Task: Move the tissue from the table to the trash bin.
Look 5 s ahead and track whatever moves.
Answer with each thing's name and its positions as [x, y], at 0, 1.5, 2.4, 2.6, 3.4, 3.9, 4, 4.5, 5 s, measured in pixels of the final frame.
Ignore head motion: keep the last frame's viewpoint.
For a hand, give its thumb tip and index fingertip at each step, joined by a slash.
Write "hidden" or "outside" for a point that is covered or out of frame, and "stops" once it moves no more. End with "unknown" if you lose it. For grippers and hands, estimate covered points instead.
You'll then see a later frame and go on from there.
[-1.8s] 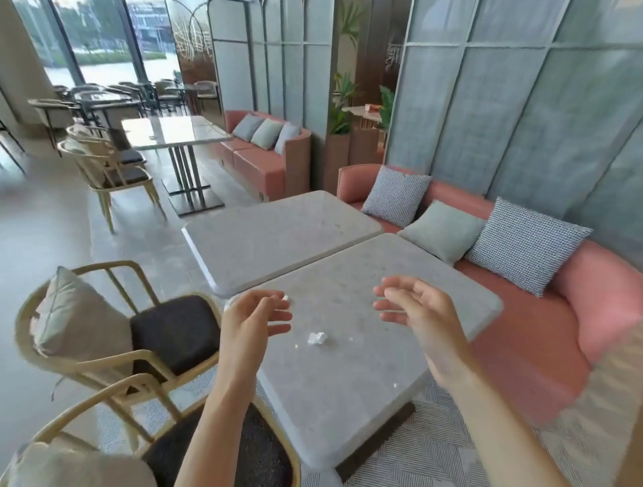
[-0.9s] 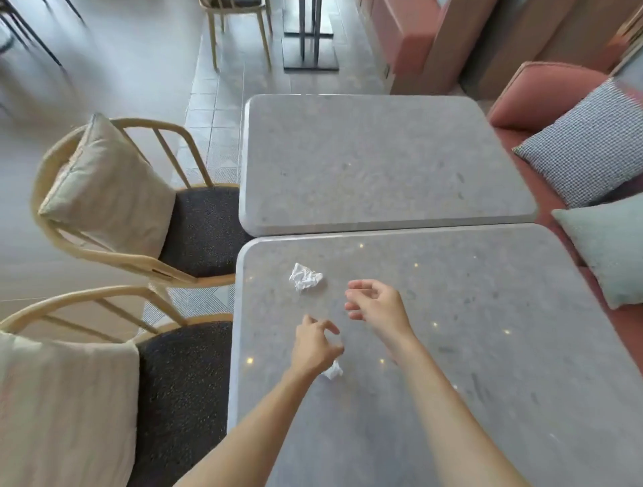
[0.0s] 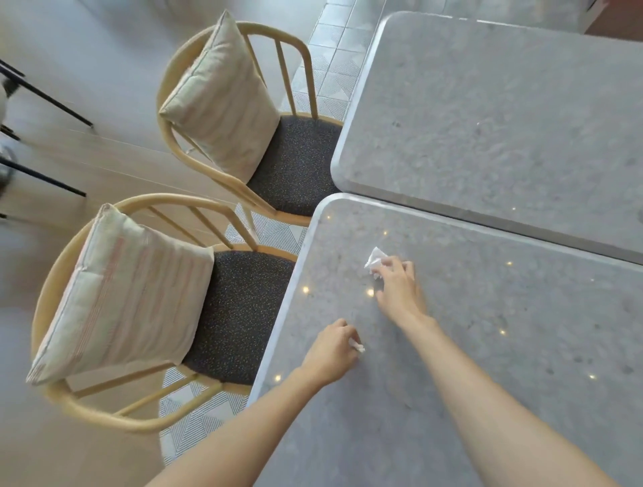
small crumpled white tissue: [357, 345] outside hidden hidden hidden hidden hidden hidden hidden
crumpled white tissue: [377, 259] outside hidden hidden hidden hidden hidden hidden hidden
left hand: [353, 347]/[355, 345] outside unknown
right hand: [383, 292]/[372, 273] outside unknown

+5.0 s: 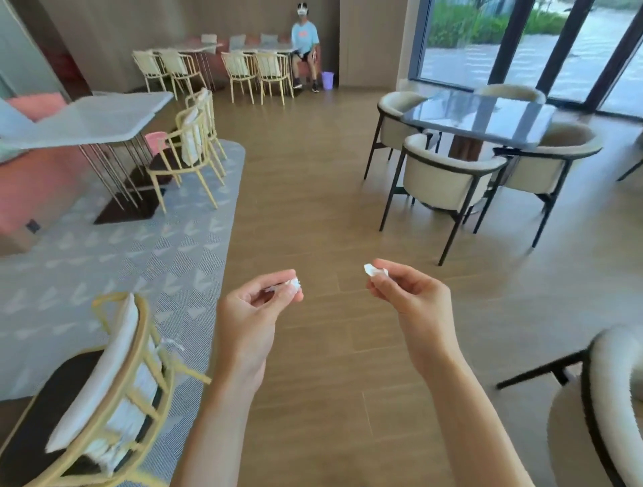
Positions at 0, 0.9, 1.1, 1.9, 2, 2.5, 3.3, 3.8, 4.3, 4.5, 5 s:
small crumpled white tissue: [293, 284] [261, 97] [272, 96] [274, 61] [272, 55] [275, 46] [264, 35] [261, 32] [249, 28] [239, 33] [213, 29]
crumpled white tissue: [373, 270] [297, 92] [304, 92] [294, 59] [293, 54] [292, 47] [275, 34] [272, 32] [254, 27] [245, 30] [218, 28]
left hand: [292, 286]/[293, 275] [263, 102]/[262, 97] [273, 101]/[273, 98] [275, 64]/[274, 63] [273, 58]/[273, 56] [275, 49]/[275, 48] [265, 38]/[264, 36] [262, 35]/[261, 33] [249, 31]/[248, 28] [240, 35]/[238, 33] [213, 32]/[212, 30]
right hand: [373, 272]/[372, 265] [297, 94]/[299, 94] [303, 92]/[305, 94] [294, 59]/[295, 61] [293, 54]/[294, 56] [291, 48]/[293, 49] [275, 35]/[276, 36] [272, 34]/[272, 34] [255, 31]/[254, 30] [245, 33]/[245, 33] [218, 32]/[217, 30]

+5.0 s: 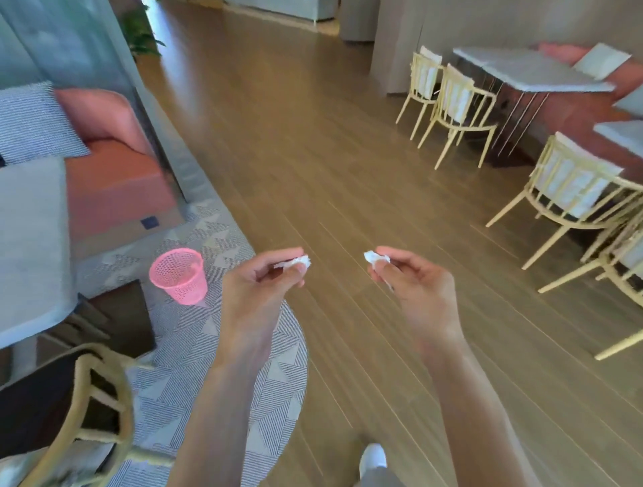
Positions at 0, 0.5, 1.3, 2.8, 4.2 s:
small crumpled white tissue: [299, 262] [253, 135] [147, 111] [157, 223] hidden
crumpled white tissue: [374, 257] [293, 125] [167, 100] [159, 220] hidden
left hand: [303, 268]/[302, 251] [255, 146]/[253, 136] [151, 116]/[146, 113] [149, 227]/[146, 229] [122, 203]/[108, 202]
right hand: [378, 263]/[377, 251] [294, 138]/[291, 127] [170, 108]/[170, 106] [149, 215]/[146, 218] [48, 200]/[37, 209]

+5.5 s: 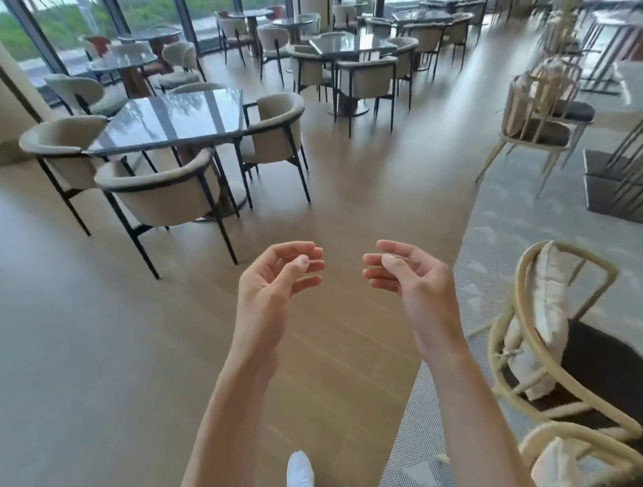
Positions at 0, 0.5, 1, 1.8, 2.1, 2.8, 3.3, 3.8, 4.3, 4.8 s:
left hand: [300, 261]/[312, 252] [336, 123]/[345, 119] [366, 63]/[372, 60] [393, 17]/[397, 16] [401, 19]/[404, 17] outside outside outside outside outside
right hand: [389, 259]/[379, 248] [396, 135]/[389, 129] [402, 67]/[397, 64] [414, 26]/[411, 23] [420, 24]/[417, 22] outside outside outside outside outside

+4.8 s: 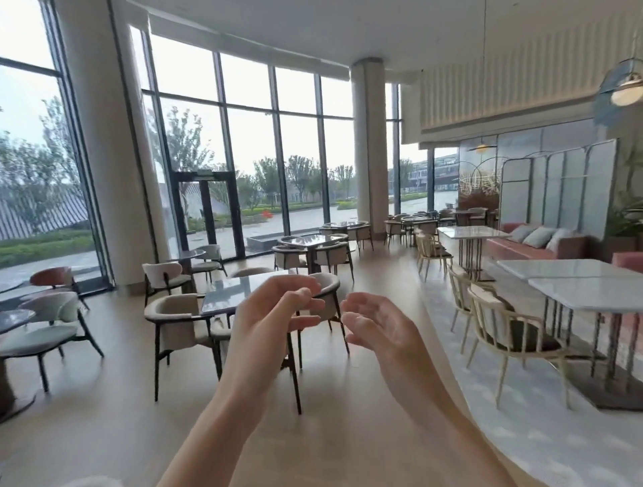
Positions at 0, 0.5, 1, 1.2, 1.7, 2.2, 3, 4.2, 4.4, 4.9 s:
left hand: [309, 292]/[318, 288] [393, 235]/[400, 235] [406, 210]/[414, 211] [411, 213]/[416, 215] [392, 206]/[394, 206] [374, 207]/[377, 206] [352, 223]/[352, 223] [399, 205]/[399, 206] [411, 207]/[412, 207] [441, 204]/[443, 204]
right hand: [349, 315]/[342, 298] [421, 244]/[416, 241] [431, 216]/[430, 214] [427, 218]/[427, 216] [405, 210]/[402, 209] [385, 207]/[383, 206] [349, 226]/[346, 226] [403, 208]/[402, 207] [416, 208]/[416, 208] [445, 205]/[445, 205]

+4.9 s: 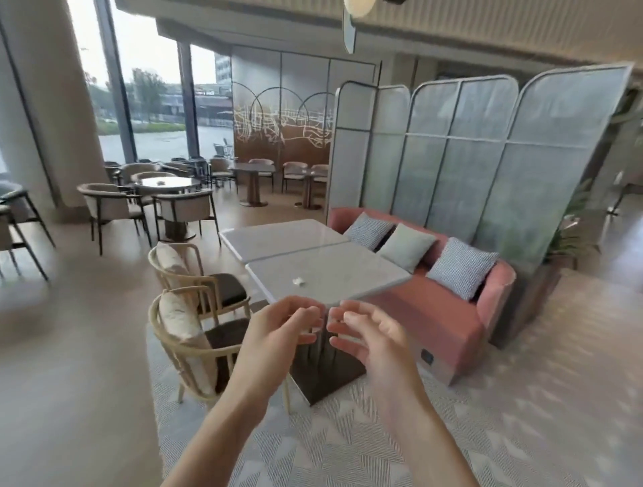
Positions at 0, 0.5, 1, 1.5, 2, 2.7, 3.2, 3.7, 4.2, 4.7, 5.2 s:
crumpled white tissue wad: [298, 282] [298, 282] [298, 282] [301, 281] hidden hidden hidden [221, 236] hidden hidden hidden
left hand: [310, 312]/[327, 313] [335, 233]/[343, 234] [303, 239]/[307, 238] [300, 271]/[300, 270] [299, 266]/[299, 264] [281, 170]/[275, 171] [280, 173]/[279, 168] [250, 225]/[246, 217] outside unknown
right hand: [345, 317]/[338, 309] [351, 232]/[348, 229] [321, 241]/[320, 237] [308, 272]/[303, 269] [294, 281]/[291, 282] [278, 172]/[273, 171] [278, 169]/[274, 166] [250, 218]/[245, 213] outside unknown

